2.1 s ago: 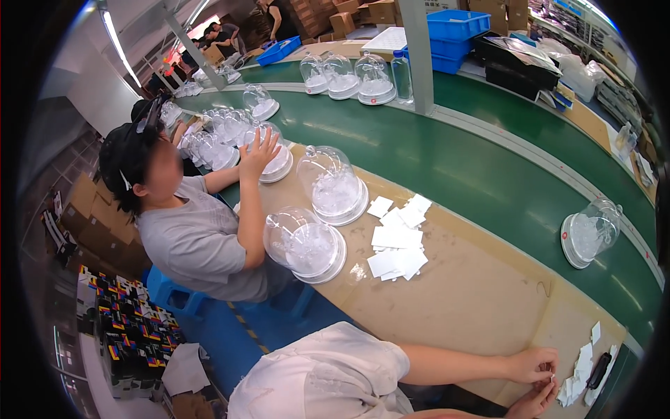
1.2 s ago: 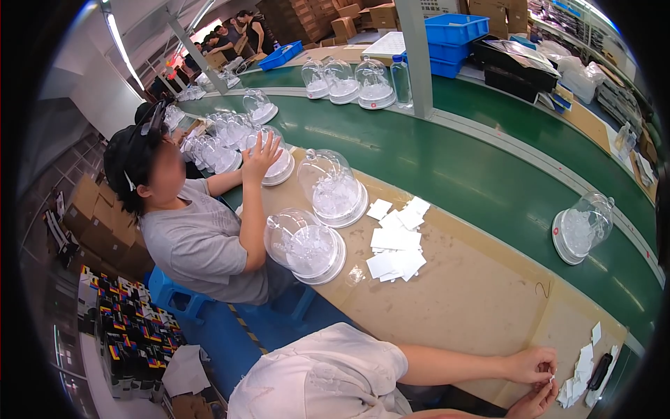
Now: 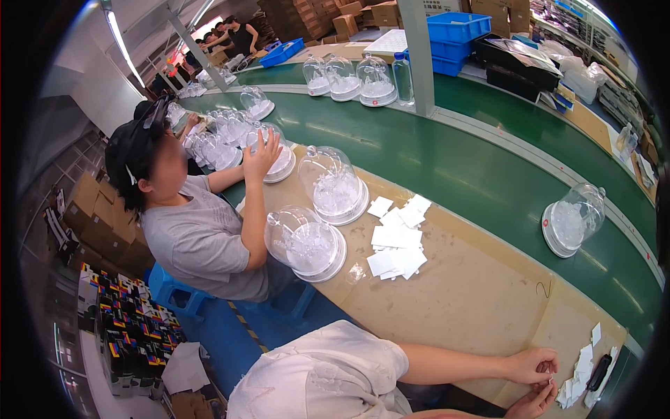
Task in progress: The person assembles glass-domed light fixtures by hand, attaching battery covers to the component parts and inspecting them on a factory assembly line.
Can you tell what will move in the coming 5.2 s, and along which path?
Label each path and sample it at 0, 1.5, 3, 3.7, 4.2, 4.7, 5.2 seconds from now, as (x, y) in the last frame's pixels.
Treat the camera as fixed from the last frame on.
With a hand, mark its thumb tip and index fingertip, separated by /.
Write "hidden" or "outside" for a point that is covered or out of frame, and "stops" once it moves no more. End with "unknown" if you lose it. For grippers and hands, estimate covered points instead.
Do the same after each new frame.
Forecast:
glass-domed light with white base: (572, 221) (572, 221) (572, 221) (572, 221) (572, 221) (572, 221) (538, 198)
left hand: (549, 377)/(551, 370) (547, 376)/(549, 371) (547, 376)/(548, 371) (549, 375)/(550, 371) (546, 377)/(549, 373) (535, 378)/(542, 377) (534, 191)/(517, 139)

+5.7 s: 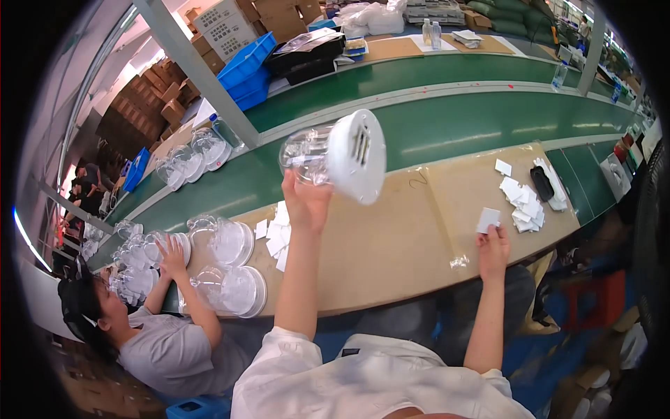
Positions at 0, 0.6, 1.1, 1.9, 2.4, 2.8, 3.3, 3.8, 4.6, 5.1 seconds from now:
glass-domed light with white base: (335, 157) (399, 253) (425, 270) (438, 299) (427, 292) (430, 291) (431, 293) (420, 289) (405, 287) (401, 290)
white plastic battery cover: (488, 220) (471, 311) (468, 284) (519, 296) (444, 286) (439, 284) (454, 268) (503, 272) (516, 291) (538, 288)
left hand: (294, 170)/(302, 156) (368, 254)/(385, 234) (365, 263)/(404, 248) (378, 254)/(426, 263) (387, 251)/(424, 256) (391, 254)/(425, 255) (387, 257)/(423, 258) (372, 254)/(405, 253) (376, 258)/(403, 246) (368, 269)/(389, 260)
right hand: (488, 227)/(489, 222) (471, 312)/(491, 280) (477, 288)/(492, 270) (524, 304)/(528, 277) (460, 282)/(455, 270) (453, 280)/(448, 268) (475, 267)/(475, 254) (508, 276)/(512, 256) (526, 298)/(520, 275) (540, 297)/(538, 272)

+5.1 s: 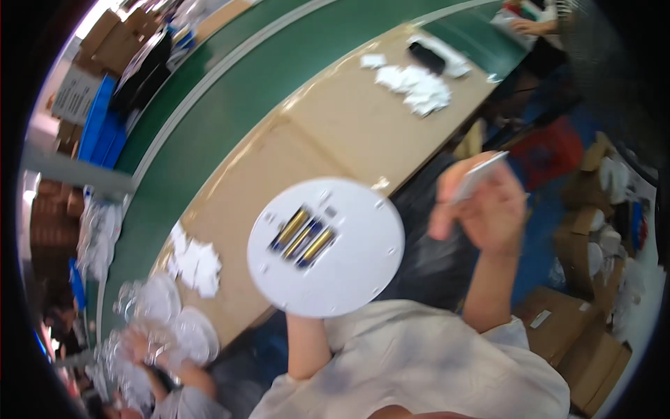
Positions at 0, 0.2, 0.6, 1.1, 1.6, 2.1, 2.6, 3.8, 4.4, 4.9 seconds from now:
glass-domed light with white base: (326, 247) (333, 238) (331, 250) (329, 249) (314, 250) (311, 249) (306, 243) (201, 191) (164, 155) (128, 207)
white plastic battery cover: (478, 176) (502, 173) (401, 184) (325, 219) (311, 245) (312, 242) (326, 223) hidden hidden hidden
left hand: (277, 247)/(294, 224) (280, 243)/(296, 217) (279, 239)/(308, 209) (275, 238)/(307, 214) (282, 223)/(317, 202) (277, 222)/(316, 199) (259, 230)/(304, 202) (166, 224)/(153, 207) (178, 141)/(136, 149) (256, 266)/(238, 257)
right hand: (488, 187)/(468, 154) (507, 188)/(502, 126) (405, 201)/(414, 102) (323, 219)/(303, 200) (319, 236)/(307, 230) (315, 237)/(305, 231) (331, 220)/(297, 175) (337, 196)/(331, 167) (341, 183)/(331, 180) (340, 169)/(333, 170)

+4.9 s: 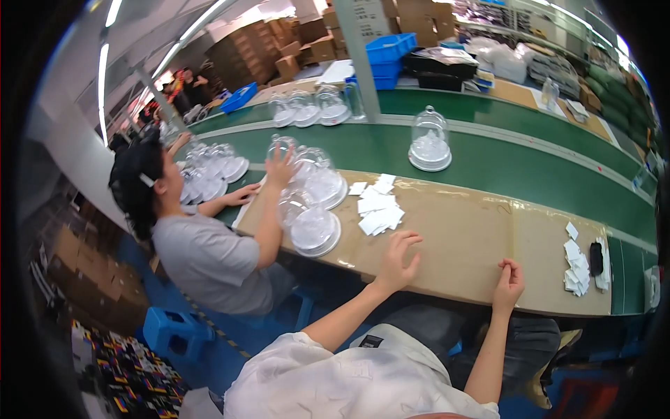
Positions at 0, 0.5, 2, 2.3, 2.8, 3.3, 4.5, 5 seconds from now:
left hand: (418, 254)/(420, 238) (406, 257)/(407, 248) (401, 260)/(405, 253) stops

